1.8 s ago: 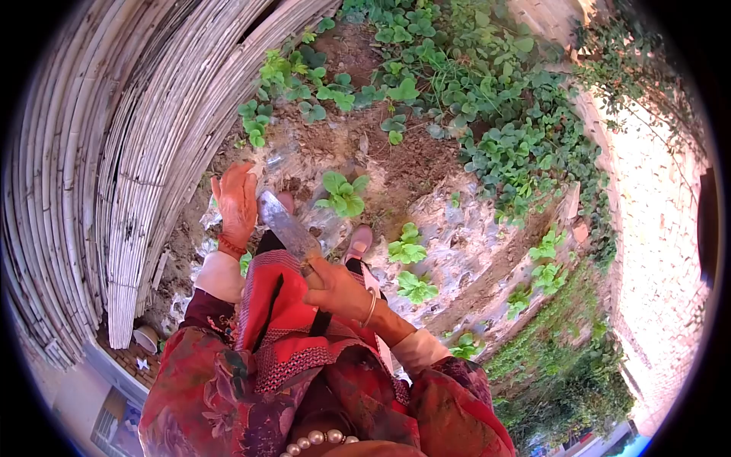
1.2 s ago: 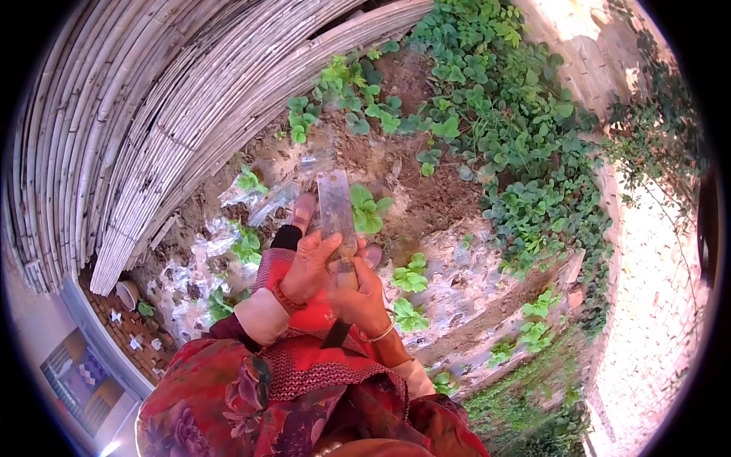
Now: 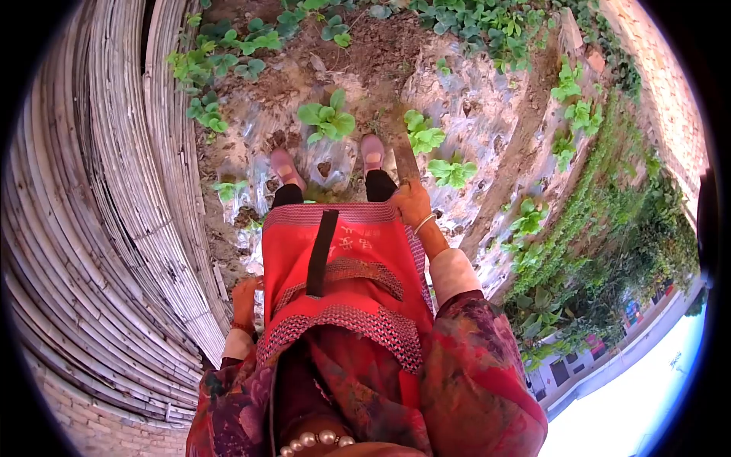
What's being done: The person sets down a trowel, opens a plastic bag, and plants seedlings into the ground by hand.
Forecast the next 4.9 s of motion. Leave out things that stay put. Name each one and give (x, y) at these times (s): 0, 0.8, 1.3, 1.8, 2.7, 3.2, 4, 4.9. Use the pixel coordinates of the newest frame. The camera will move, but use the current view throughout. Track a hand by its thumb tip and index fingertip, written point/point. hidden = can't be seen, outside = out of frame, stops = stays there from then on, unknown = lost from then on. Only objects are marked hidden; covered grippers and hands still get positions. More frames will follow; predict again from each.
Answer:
metal trowel with wooden handle: (405, 163) (461, 206) (462, 223) (467, 219) (463, 183) (375, 143) (329, 182) (462, 168)
left hand: (254, 280)/(261, 279) (273, 297)/(277, 296) (273, 298)/(271, 291) (282, 293)/(287, 290) (323, 305)/(326, 299) (317, 304)/(314, 295) (322, 316)/(320, 312) (367, 345)/(370, 344)
right hand: (396, 196)/(403, 188) (449, 227)/(457, 226) (452, 244)/(460, 239) (460, 240)/(466, 234) (464, 205)/(472, 199) (391, 169)/(398, 157) (363, 204)/(363, 189) (474, 186)/(479, 177)

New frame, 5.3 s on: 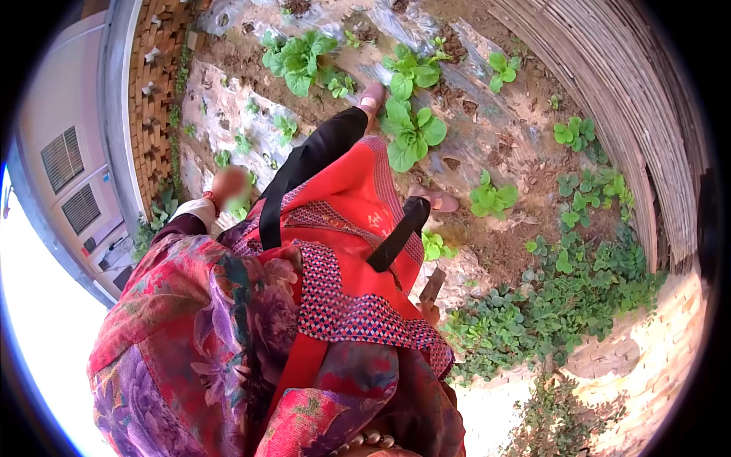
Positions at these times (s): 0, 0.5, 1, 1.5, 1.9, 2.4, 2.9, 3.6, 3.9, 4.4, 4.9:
metal trowel with wooden handle: (432, 290) (474, 259) (359, 122) (290, 111) (291, 103) (274, 97) (250, 151) (205, 156) (201, 152) (193, 115) (177, 100)
left hand: (247, 185)/(246, 184) (262, 190)/(266, 188) (353, 134)/(372, 152) (295, 121)/(299, 128) (293, 112)/(296, 116) (279, 102)/(282, 108) (252, 155)/(258, 158) (205, 158)/(210, 159) (199, 155)/(205, 156) (190, 120)/(192, 119) (175, 101)/(178, 100)
right hand: (419, 300)/(424, 302) (458, 253)/(463, 253) (357, 167)/(375, 141) (386, 156)/(398, 135) (464, 168)/(468, 147) (428, 143)/(428, 121) (520, 165)/(514, 147) outside outside outside outside

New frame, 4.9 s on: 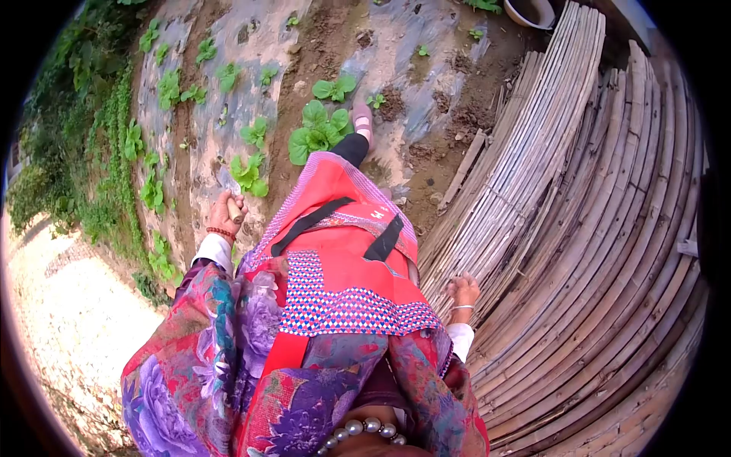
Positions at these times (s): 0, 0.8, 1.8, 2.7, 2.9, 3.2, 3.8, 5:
metal trowel with wooden handle: (230, 190) (247, 73) outside outside outside outside outside (437, 9)
left hand: (228, 188)/(231, 194) (244, 72)/(247, 78) outside outside outside outside outside (390, 4)/(388, 6)
right hand: (459, 278)/(463, 272) (503, 140)/(501, 139) (529, 46)/(528, 52) outside outside outside outside (435, 13)/(438, 12)

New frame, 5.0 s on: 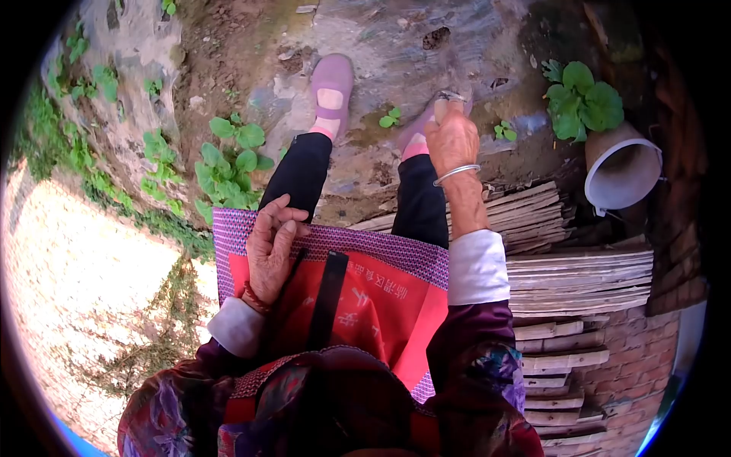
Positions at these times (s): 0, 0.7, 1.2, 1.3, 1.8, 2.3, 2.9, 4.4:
metal trowel with wooden handle: (450, 97) (481, 111) (494, 107) (494, 100) (504, 113) (514, 125) (509, 124) outside
left hand: (291, 224)/(290, 197) (295, 215)/(293, 191) (297, 210)/(296, 188) (294, 209)/(293, 188) (308, 217)/(306, 190) (311, 214)/(311, 192) (308, 211)/(313, 193) outside
right hand: (433, 123)/(446, 111) (452, 138)/(468, 133) (466, 116)/(479, 120) (465, 111)/(478, 115) (479, 137)/(496, 134) (492, 158)/(506, 149) (481, 148)/(497, 144) outside

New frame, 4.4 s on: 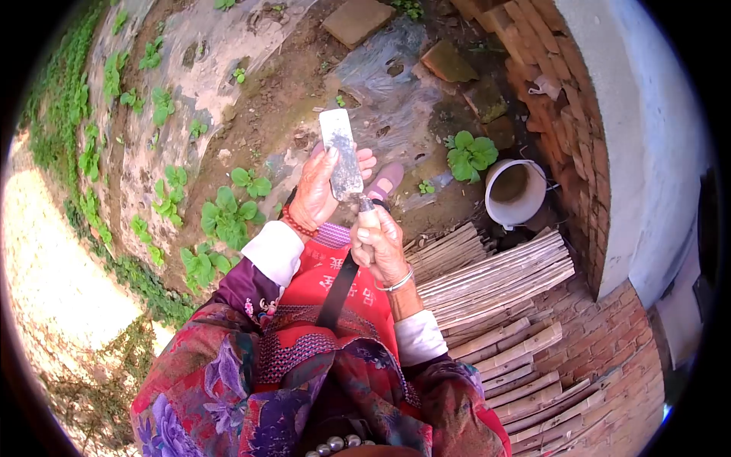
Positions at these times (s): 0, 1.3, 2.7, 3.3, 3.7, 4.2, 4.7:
metal trowel with wooden handle: (346, 169) (622, 92) (611, 120) stops
white plastic bag: (548, 87) (548, 87) (550, 84) (518, 96) (402, 119) (348, 151) (347, 130)
left hand: (336, 150)/(358, 146) (291, 262)/(274, 242) (346, 156)/(343, 144) (358, 144)/(356, 135) (368, 138)/(362, 123) (335, 141)/(339, 141) (348, 146)/(336, 125)
right hand: (363, 228)/(359, 207) (621, 126)/(638, 126) (540, 89)/(549, 86) (519, 101)/(522, 98) (407, 131)/(407, 129) (349, 152)/(353, 150) (341, 130)/(345, 127)

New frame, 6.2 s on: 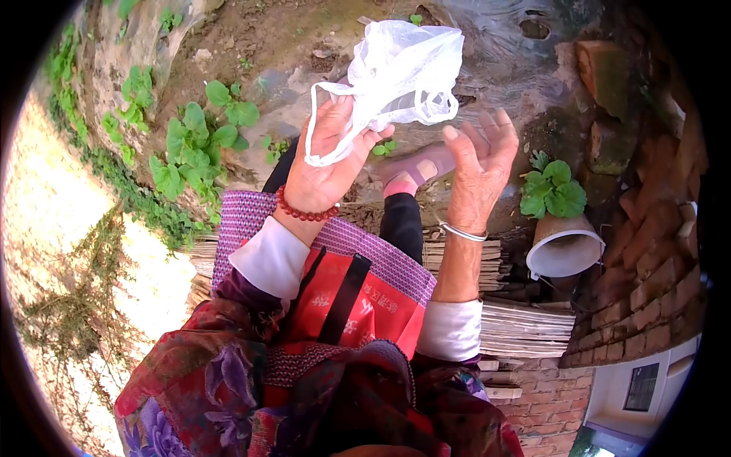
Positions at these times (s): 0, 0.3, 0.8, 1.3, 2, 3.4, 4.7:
white plastic bag: (400, 74) (415, 86) (403, 78) (392, 91) (355, 81) (379, 94) (381, 107)
left hand: (345, 99)/(367, 86) (373, 117)/(389, 104) (406, 135)/(377, 76) (350, 107)/(355, 77) (317, 80)/(359, 69) (319, 86)/(354, 77) (313, 92)/(348, 82)
right hand: (456, 125)/(490, 112) (425, 78)/(443, 70) (414, 82)/(429, 71) (436, 55)/(444, 52) (366, 120)/(388, 71) (356, 82)/(361, 79) (384, 99)/(395, 96)

